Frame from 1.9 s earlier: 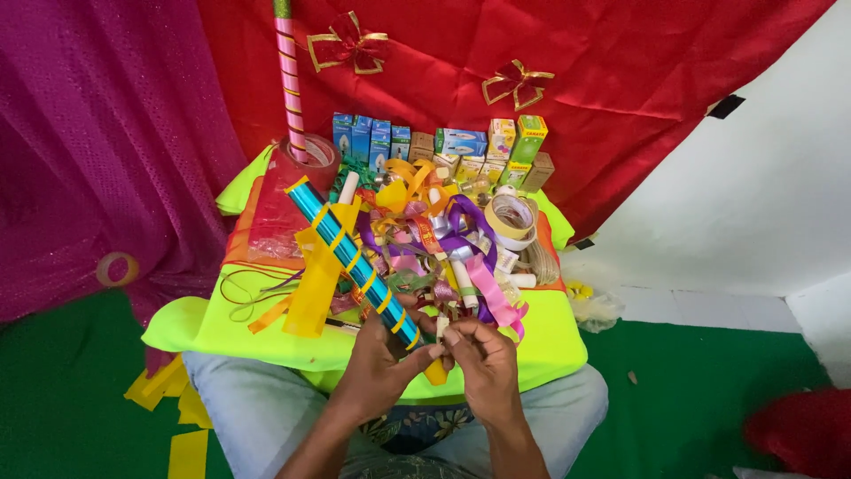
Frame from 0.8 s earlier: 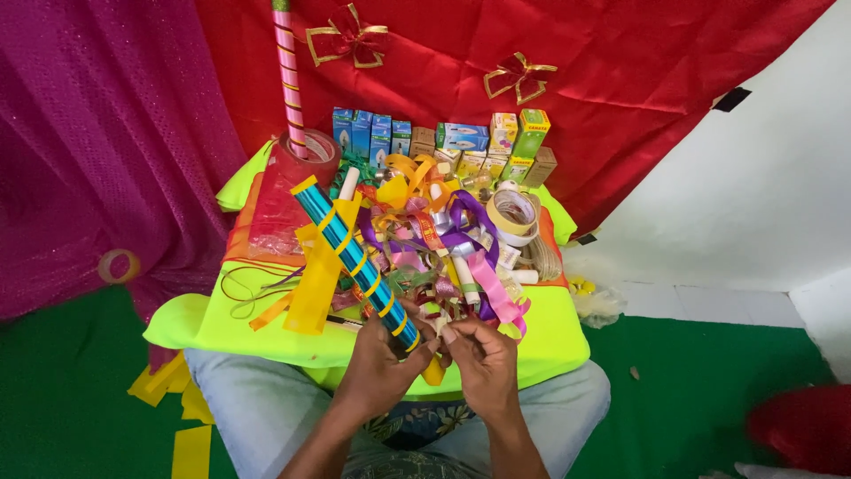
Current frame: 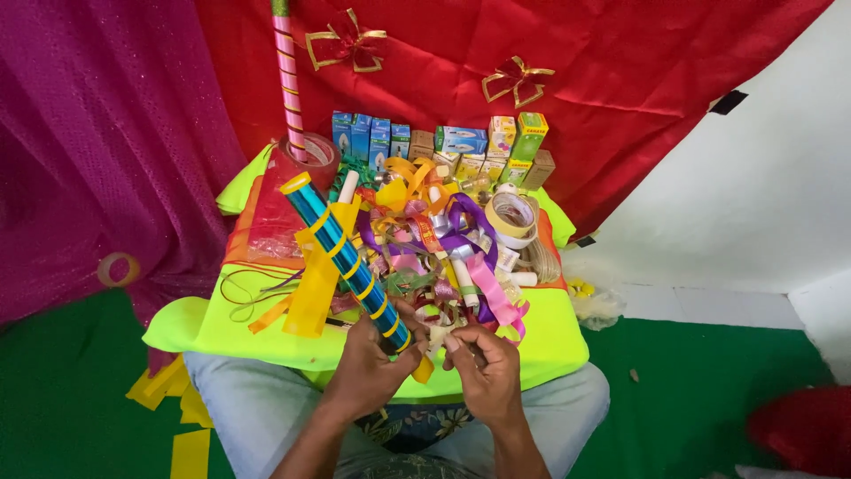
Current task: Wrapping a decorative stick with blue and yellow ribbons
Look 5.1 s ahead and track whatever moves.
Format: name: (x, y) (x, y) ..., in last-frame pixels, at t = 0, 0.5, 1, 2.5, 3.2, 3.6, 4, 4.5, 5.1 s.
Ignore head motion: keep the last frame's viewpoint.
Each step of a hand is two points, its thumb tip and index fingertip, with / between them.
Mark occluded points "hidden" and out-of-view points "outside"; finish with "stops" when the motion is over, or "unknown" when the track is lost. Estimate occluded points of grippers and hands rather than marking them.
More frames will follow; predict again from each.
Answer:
yellow stick: (356, 273) (358, 272) (350, 275) (309, 282) (318, 274) (335, 278) (337, 279) (338, 279) (342, 285)
shiny blue ribbon: (350, 265) (351, 266) (342, 266) (297, 273) (306, 265) (323, 268) (327, 268) (326, 268) (332, 275)
small piece of tape: (441, 334) (441, 331) (446, 330) (465, 319) hidden hidden hidden hidden hidden
left hand: (428, 342)/(418, 320) (428, 340)/(418, 319) (426, 342)/(416, 323) (410, 326)/(399, 320) (407, 323)/(393, 317) (415, 328)/(405, 325) (417, 328)/(409, 326) (417, 329)/(410, 325) (427, 344)/(420, 333)
right hand: (450, 342)/(445, 346) (449, 336)/(443, 342) (455, 332)/(451, 335) (474, 329)/(466, 326) (478, 356)/(479, 335) (465, 358)/(463, 338) (461, 361)/(457, 339) (460, 359)/(455, 339) (465, 352)/(464, 325)

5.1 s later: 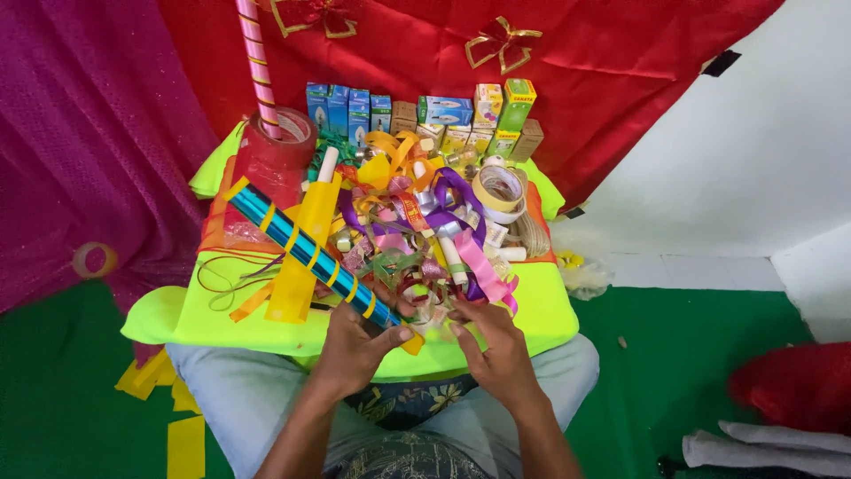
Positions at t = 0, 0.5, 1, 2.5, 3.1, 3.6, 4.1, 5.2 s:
yellow stick: (324, 267) (313, 266) (316, 269) (334, 275) (351, 283) (309, 304) (326, 305) (334, 304)
shiny blue ribbon: (312, 258) (300, 259) (304, 262) (323, 266) (341, 270) (296, 291) (307, 291) (317, 303)
left hand: (415, 325)/(408, 314) (412, 317)/(397, 294) (411, 316)/(401, 297) (406, 322)/(398, 307) (415, 340)/(400, 327) (334, 345)/(355, 363) (351, 316)/(372, 335) (339, 293)/(377, 293)
right hand: (455, 330)/(453, 303) (420, 309)/(428, 290) (435, 302)/(431, 301) (446, 303)/(440, 310) (441, 311)/(433, 308) (439, 318)/(426, 314) (440, 320)/(433, 323) (403, 328)/(403, 334)

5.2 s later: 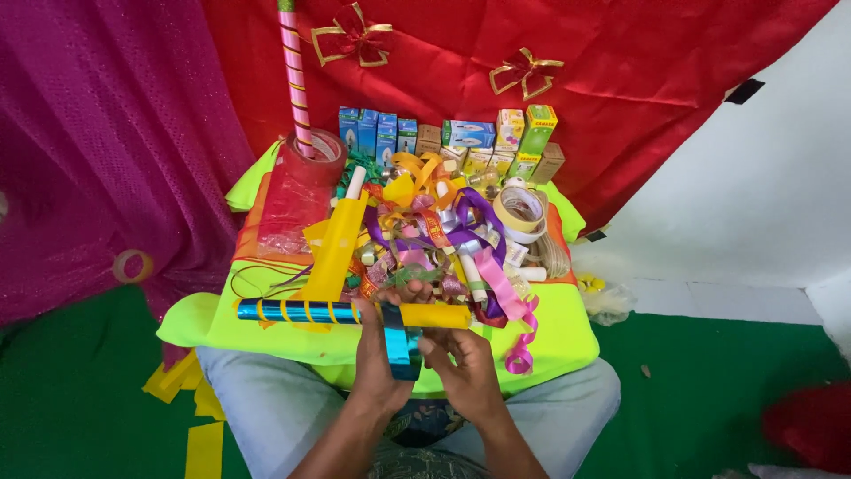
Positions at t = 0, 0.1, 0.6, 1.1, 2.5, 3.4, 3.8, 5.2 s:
yellow stick: (356, 314) (358, 316) (336, 319) (330, 323) (321, 337) (325, 321) (320, 331) (393, 175)
shiny blue ribbon: (340, 313) (343, 315) (328, 319) (325, 324) (321, 337) (323, 321) (315, 333) (382, 153)
left hand: (361, 304)/(397, 306) (364, 307)/(403, 310) (344, 310)/(381, 306) (350, 313)/(386, 318) (356, 339)/(387, 329) (357, 317)/(389, 321) (371, 330)/(395, 320) (433, 194)/(438, 196)
right hand: (421, 341)/(421, 347) (418, 339)/(424, 351) (451, 338)/(445, 326) (456, 338)/(464, 334) (445, 338)/(457, 330) (462, 336)/(451, 318) (449, 342)/(458, 321) (454, 266)/(464, 244)

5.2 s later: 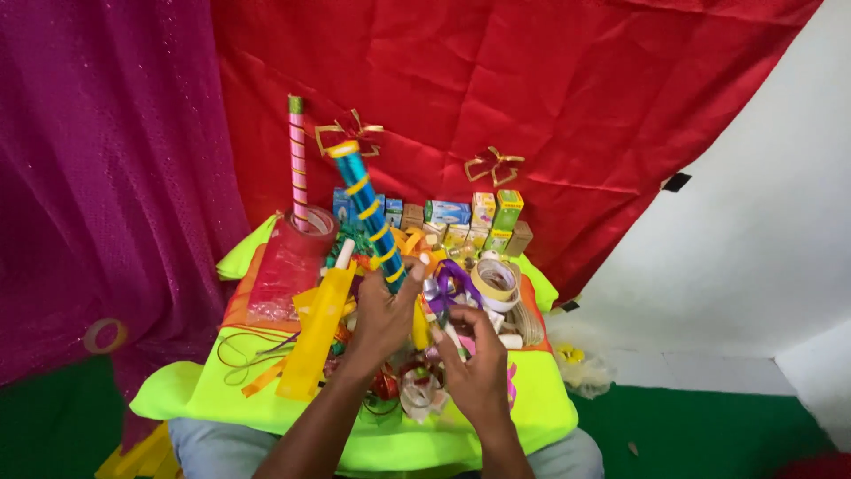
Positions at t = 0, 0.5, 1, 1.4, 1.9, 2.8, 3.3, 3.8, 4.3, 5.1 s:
yellow stick: (386, 250) (406, 257) (417, 258) (429, 253) (451, 254) (441, 263) (452, 271) (418, 288) (420, 291) (419, 299)
shiny blue ribbon: (376, 232) (411, 231) (419, 238) (422, 227) (448, 233) (441, 313) (449, 302) (428, 314) (425, 321) (437, 327)
left hand: (419, 266)/(424, 269) (419, 270)/(405, 278) (439, 271)/(431, 279) (430, 286)/(423, 301) (412, 305)/(413, 310) (375, 301)/(376, 300) (379, 296)/(379, 294) (355, 218)/(367, 199) (360, 230)/(361, 240) (349, 252)/(348, 238)
right hand: (438, 331)/(446, 311) (451, 341)/(453, 331) (409, 339)/(402, 326) (444, 330)/(441, 313) (453, 334)/(450, 313) (458, 356)/(450, 331) (472, 351)/(456, 346) (475, 354)/(458, 365) (468, 355)/(454, 344) (473, 357)/(451, 350)

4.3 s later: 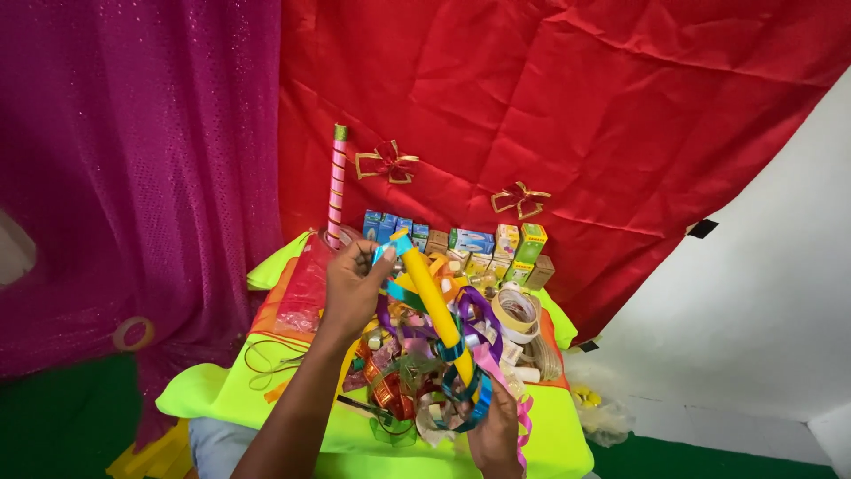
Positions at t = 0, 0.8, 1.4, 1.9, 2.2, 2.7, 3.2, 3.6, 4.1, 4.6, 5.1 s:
yellow stick: (440, 314) (439, 322) (425, 332) (425, 335) (422, 335) (421, 330) (445, 324) (451, 312) (422, 310) (423, 316) (419, 323)
shiny blue ribbon: (445, 343) (455, 351) (446, 366) (444, 366) (442, 367) (443, 364) (459, 359) (456, 372) (454, 352) (459, 318) (454, 318)
left hand: (392, 249)/(392, 259) (379, 269)/(380, 256) (383, 281)/(387, 253) (385, 277)/(379, 259) (369, 277)/(370, 255) (347, 265)/(357, 258) (365, 258)/(363, 242) (437, 323)/(445, 300) (436, 329)/(470, 314) (444, 317)/(455, 270) (447, 311)/(451, 278)
right hand: (485, 382)/(471, 370) (489, 385)/(467, 375) (481, 384)/(450, 390) (476, 386)/(447, 394) (476, 387)/(445, 395) (480, 387)/(446, 394) (489, 379)/(461, 379) (490, 375)/(486, 385) (506, 339)/(477, 345) (503, 361)/(486, 356) (454, 366)/(454, 372)

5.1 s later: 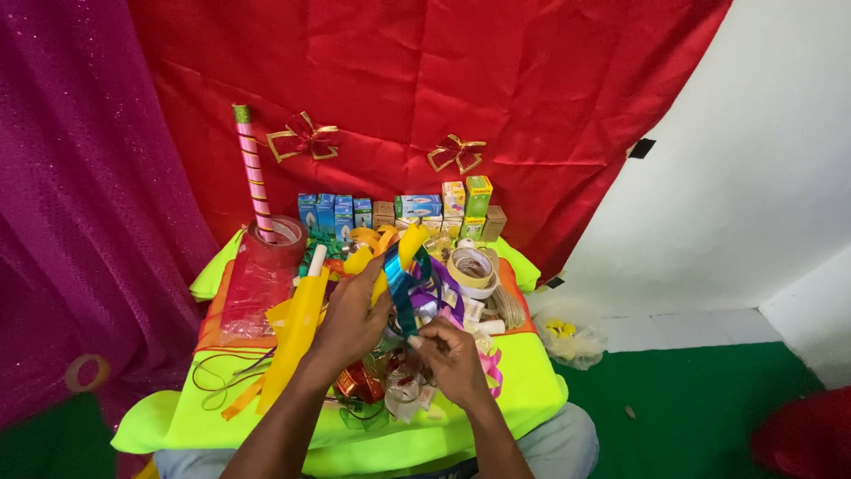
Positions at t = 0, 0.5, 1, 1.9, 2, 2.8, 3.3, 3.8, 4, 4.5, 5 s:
yellow stick: (366, 306) (353, 335) (341, 327) (345, 349) (348, 355) (376, 377) (379, 382) (382, 393) (381, 397) stops
shiny blue ribbon: (403, 293) (418, 284) (421, 290) (429, 252) (430, 249) (422, 291) (423, 307) (432, 316) stops
left hand: (392, 288)/(391, 253) (389, 295)/(371, 258) (372, 283)/(341, 259) (376, 306)/(336, 267) (370, 306)/(346, 272) (379, 316)/(396, 313) (366, 317)/(399, 353) (394, 329)/(407, 345) (394, 331)/(406, 349) (382, 333)/(385, 317) (395, 330)/(402, 349)
right hand: (413, 340)/(414, 346) (472, 277)/(485, 263) (497, 281)/(497, 262) (422, 253)/(443, 225) (410, 262)/(430, 223) (445, 294)/(449, 276) (445, 304)/(444, 288) (460, 318)/(457, 296) (456, 315)/(455, 295) (453, 318)/(451, 300) (449, 315)/(448, 300)

